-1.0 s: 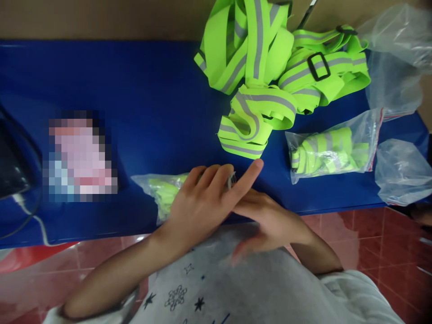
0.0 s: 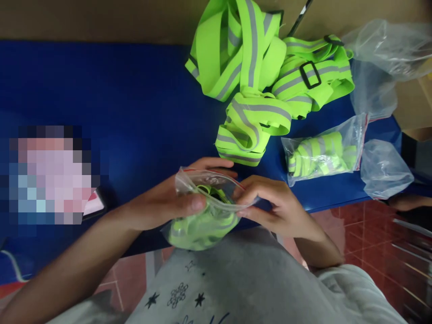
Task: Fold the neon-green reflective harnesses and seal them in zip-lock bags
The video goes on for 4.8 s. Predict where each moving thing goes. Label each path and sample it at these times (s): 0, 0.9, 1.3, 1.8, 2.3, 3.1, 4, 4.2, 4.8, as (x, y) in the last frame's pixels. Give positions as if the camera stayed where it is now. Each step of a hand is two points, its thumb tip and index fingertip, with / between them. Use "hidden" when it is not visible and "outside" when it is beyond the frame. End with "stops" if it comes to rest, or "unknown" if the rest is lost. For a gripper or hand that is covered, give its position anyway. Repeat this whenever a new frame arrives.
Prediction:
zip-lock bag with neon-green harness: (204, 214) (207, 214) (207, 218) (212, 217) (214, 220) (207, 222) (206, 221) (209, 220) (210, 223)
zip-lock bag with neon-green harness: (324, 152) (324, 152) (324, 152) (324, 152) (324, 152) (324, 152) (324, 152) (318, 154) (257, 85)
left hand: (210, 200)/(230, 165) (210, 182)/(226, 188) (214, 186)/(229, 189) (212, 183)/(225, 186) (215, 188)/(227, 189) (213, 188)/(218, 192) (209, 189)/(213, 194) (207, 183)/(216, 190) (209, 181)/(215, 187)
right hand: (237, 219)/(242, 215) (249, 198)/(253, 202) (246, 199)/(247, 196) (250, 194)/(254, 196) (241, 193)/(242, 193) (223, 193)/(224, 191) (258, 195)/(258, 170) (301, 163)/(337, 130) unknown

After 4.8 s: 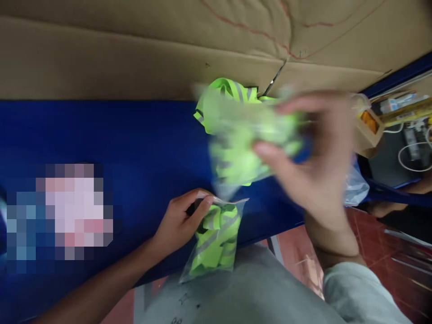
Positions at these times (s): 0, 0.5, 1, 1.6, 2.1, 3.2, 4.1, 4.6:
zip-lock bag with neon-green harness: (216, 238) (214, 247) (217, 246) (217, 245) (222, 245) outside (32, 106) (32, 106)
zip-lock bag with neon-green harness: (248, 140) (118, 112) (129, 110) stops
neon-green reflective harness: (240, 153) (240, 153) (240, 153) (240, 153) (240, 153) (240, 153) (240, 153) (226, 180)
neon-green reflective harness: (282, 118) (282, 118) (292, 119) (290, 127) (290, 136) stops
left hand: (214, 199)/(217, 205) (212, 200)/(218, 206) (213, 199)/(218, 205) (213, 203)/(218, 207) (215, 204)/(223, 209) (194, 181)/(200, 185) (198, 181)/(201, 179) (204, 192)/(197, 175)
right hand: (254, 143)/(267, 117) (138, 93)/(162, 93) (261, 130)/(259, 125) (270, 154)/(271, 135) (321, 159)/(325, 140) (1, 82)/(69, 123) (264, 155)/(268, 125) (235, 176)/(233, 169)

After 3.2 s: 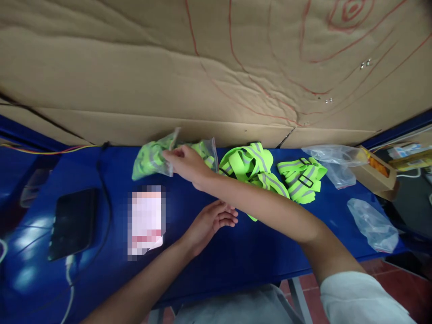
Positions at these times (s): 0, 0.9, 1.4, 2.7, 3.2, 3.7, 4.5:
neon-green reflective harness: (269, 187) (269, 187) (259, 203) (265, 215) (256, 228) (238, 216) (243, 224)
left hand: (231, 204)/(233, 209) (232, 205)/(232, 205) (234, 217)/(230, 201) (244, 232)/(244, 224) (246, 236)/(237, 201) (219, 201)/(212, 192) (220, 211)/(221, 205)
right hand: (157, 145)/(170, 163) (283, 188)/(284, 166) (262, 203)/(259, 199) (275, 186)/(261, 213) (269, 268)/(244, 245) (284, 308)/(246, 275) (241, 281)/(228, 255)

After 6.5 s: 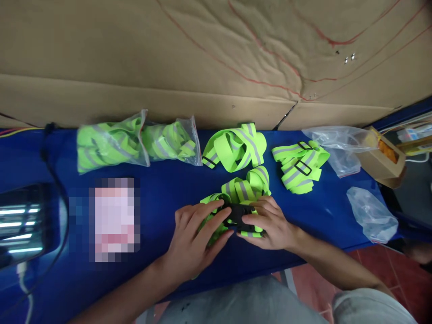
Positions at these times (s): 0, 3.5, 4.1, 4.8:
neon-green reflective harness: (236, 209) (231, 211) (236, 219) (255, 249)
right hand: (239, 233)/(241, 220) (391, 175)/(385, 173) unknown

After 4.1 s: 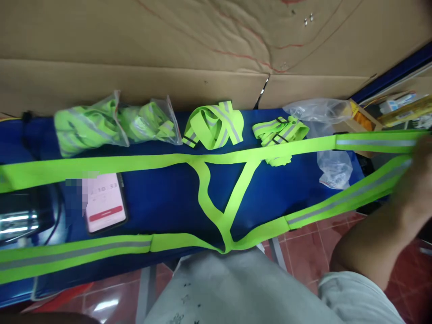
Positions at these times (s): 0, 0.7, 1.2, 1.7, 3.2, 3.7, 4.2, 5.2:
neon-green reflective harness: (222, 196) (223, 205) (222, 203) (216, 195) (207, 147) (212, 159) (213, 169) (237, 131)

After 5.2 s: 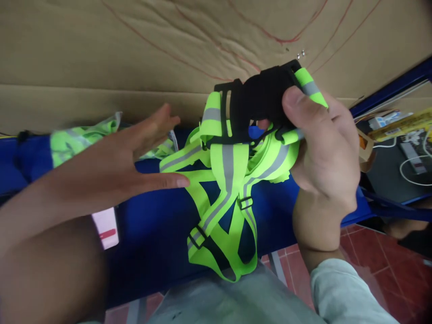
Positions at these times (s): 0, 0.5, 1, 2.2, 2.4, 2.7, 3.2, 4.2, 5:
neon-green reflective harness: (240, 167) (212, 194) (208, 194) (222, 202) (224, 198) (219, 200) (224, 190) (219, 213) (221, 198)
left hand: (181, 186)/(169, 92) (215, 145)/(219, 135) (234, 170)/(230, 153) (253, 189)/(260, 184) (254, 197)/(262, 189) (251, 196)/(262, 185) (201, 199)/(219, 123) (241, 169)/(246, 161) (240, 175)/(250, 171)
right hand: (277, 93)/(272, 117) (211, 152)/(212, 161) (204, 143)/(211, 158) (230, 117)/(240, 129) (243, 117)/(251, 128) (241, 131)/(245, 115) (265, 108)/(265, 112) (240, 151)/(207, 147) (235, 148)/(205, 137)

